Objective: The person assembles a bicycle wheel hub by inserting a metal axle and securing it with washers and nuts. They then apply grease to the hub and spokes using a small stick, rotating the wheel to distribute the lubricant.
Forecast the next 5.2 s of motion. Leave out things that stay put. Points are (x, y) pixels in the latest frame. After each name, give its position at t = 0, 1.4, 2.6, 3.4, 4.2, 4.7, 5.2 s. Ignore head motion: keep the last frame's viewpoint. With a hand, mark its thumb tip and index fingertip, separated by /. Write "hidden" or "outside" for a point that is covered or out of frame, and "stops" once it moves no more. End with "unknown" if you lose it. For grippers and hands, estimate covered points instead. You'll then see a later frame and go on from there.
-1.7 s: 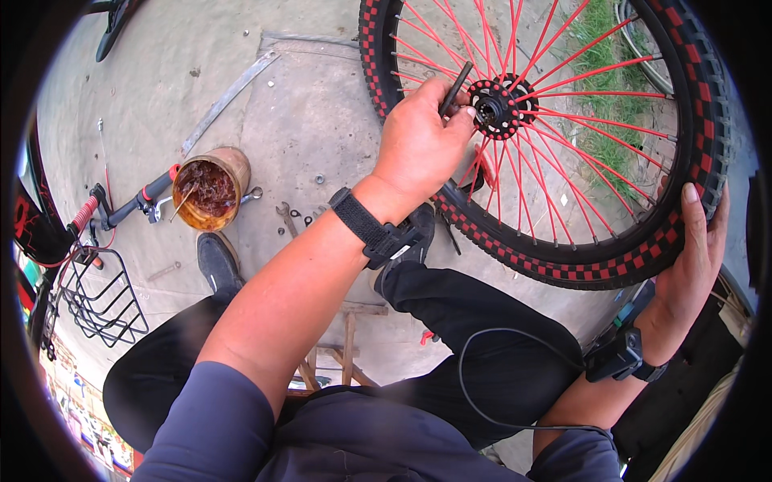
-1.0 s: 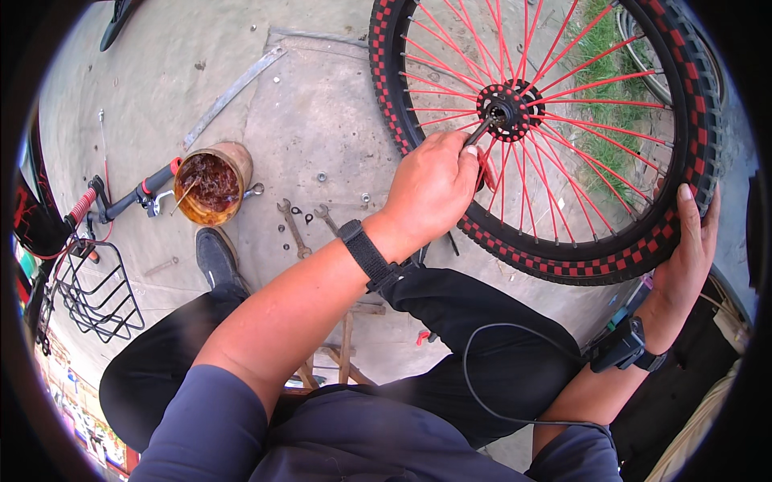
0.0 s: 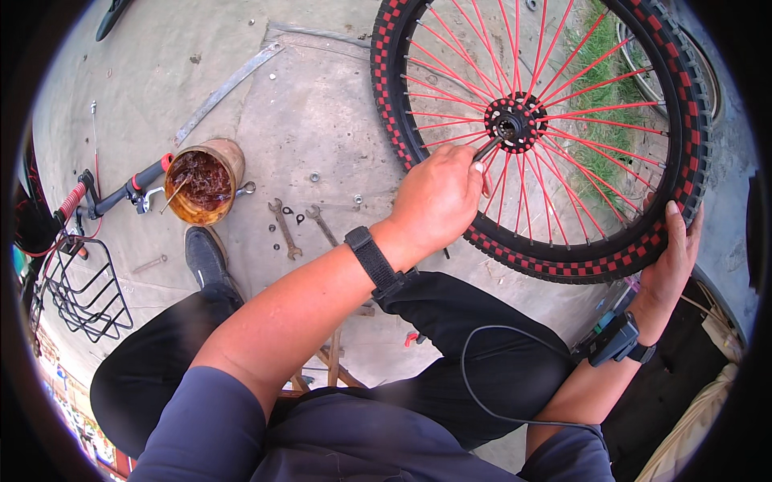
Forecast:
bicycle wheel with red spokes and checkered tire: (533, 118) (533, 118) (532, 118) (531, 124) (564, 136) (572, 160) (578, 156)
black metal axle: (480, 153) (482, 151) (489, 156) (306, 143) stops
left hand: (476, 166)/(472, 157) (477, 163)/(471, 154) (487, 170)/(483, 161) (300, 161)/(302, 143) (420, 169)/(424, 174) (369, 166)/(365, 162) (368, 166)/(370, 162)
right hand: (672, 205)/(680, 180) (670, 204)/(679, 178) (671, 203)/(680, 176) (670, 201)/(672, 187) (687, 238)/(676, 228) (680, 248)/(669, 235) (685, 246)/(673, 235)

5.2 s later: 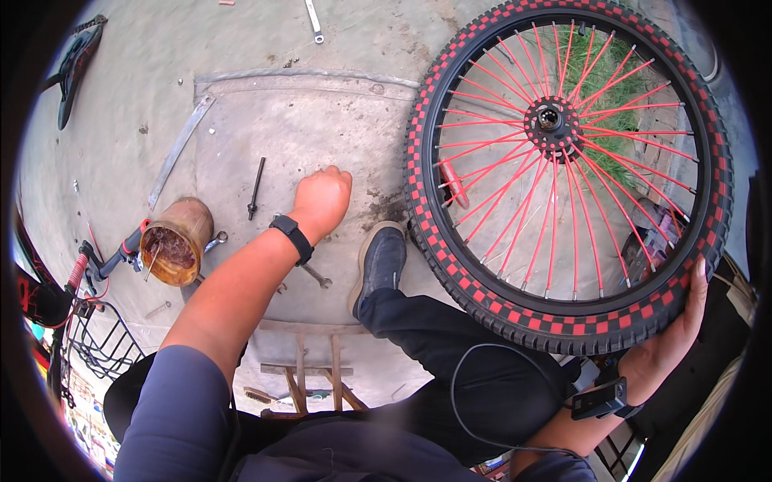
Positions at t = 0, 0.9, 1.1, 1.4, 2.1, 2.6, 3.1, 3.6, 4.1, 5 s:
left hand: (335, 192)/(337, 187) (337, 196)/(341, 191) (341, 198)/(341, 190) (462, 169)/(454, 164) (533, 150)/(529, 147) (533, 156)/(528, 148) (524, 170)/(535, 151) (485, 187)/(495, 170) (385, 240)/(387, 225) (497, 184)/(521, 132)
right hand: (702, 266)/(687, 249) (698, 270)/(684, 260) (693, 272)/(683, 257) (669, 288)/(669, 264) (660, 295)/(659, 273) (661, 297)/(658, 276) (665, 295)/(658, 273) (664, 291)/(660, 270) (661, 285)/(668, 263) (659, 291)/(666, 268)

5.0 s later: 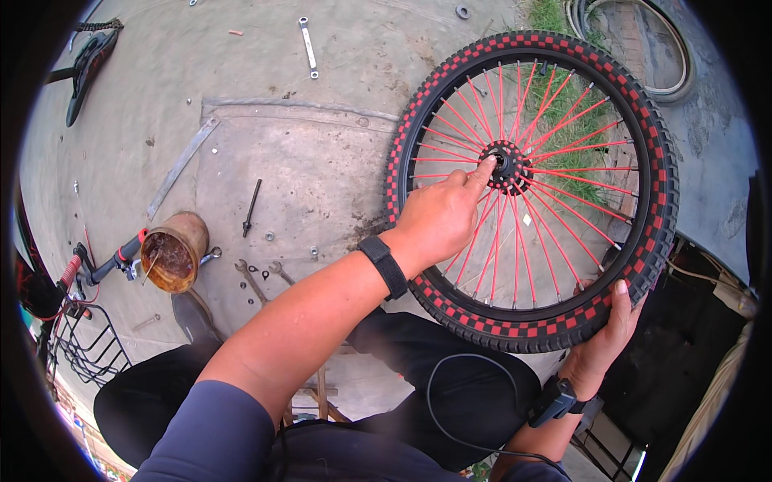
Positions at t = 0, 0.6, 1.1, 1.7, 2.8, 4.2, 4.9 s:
left hand: (467, 204)/(487, 158) (467, 198)/(488, 160) (436, 217)/(452, 179) (420, 205)/(419, 180) (280, 120)/(290, 88) (278, 83)/(270, 83) (286, 81)/(278, 83)
right hand: (622, 282)/(629, 264) (623, 282)/(626, 264) (624, 282)/(627, 265) (622, 280)/(629, 261) (628, 290)/(625, 273) (642, 282)/(631, 273) (640, 284)/(634, 270)

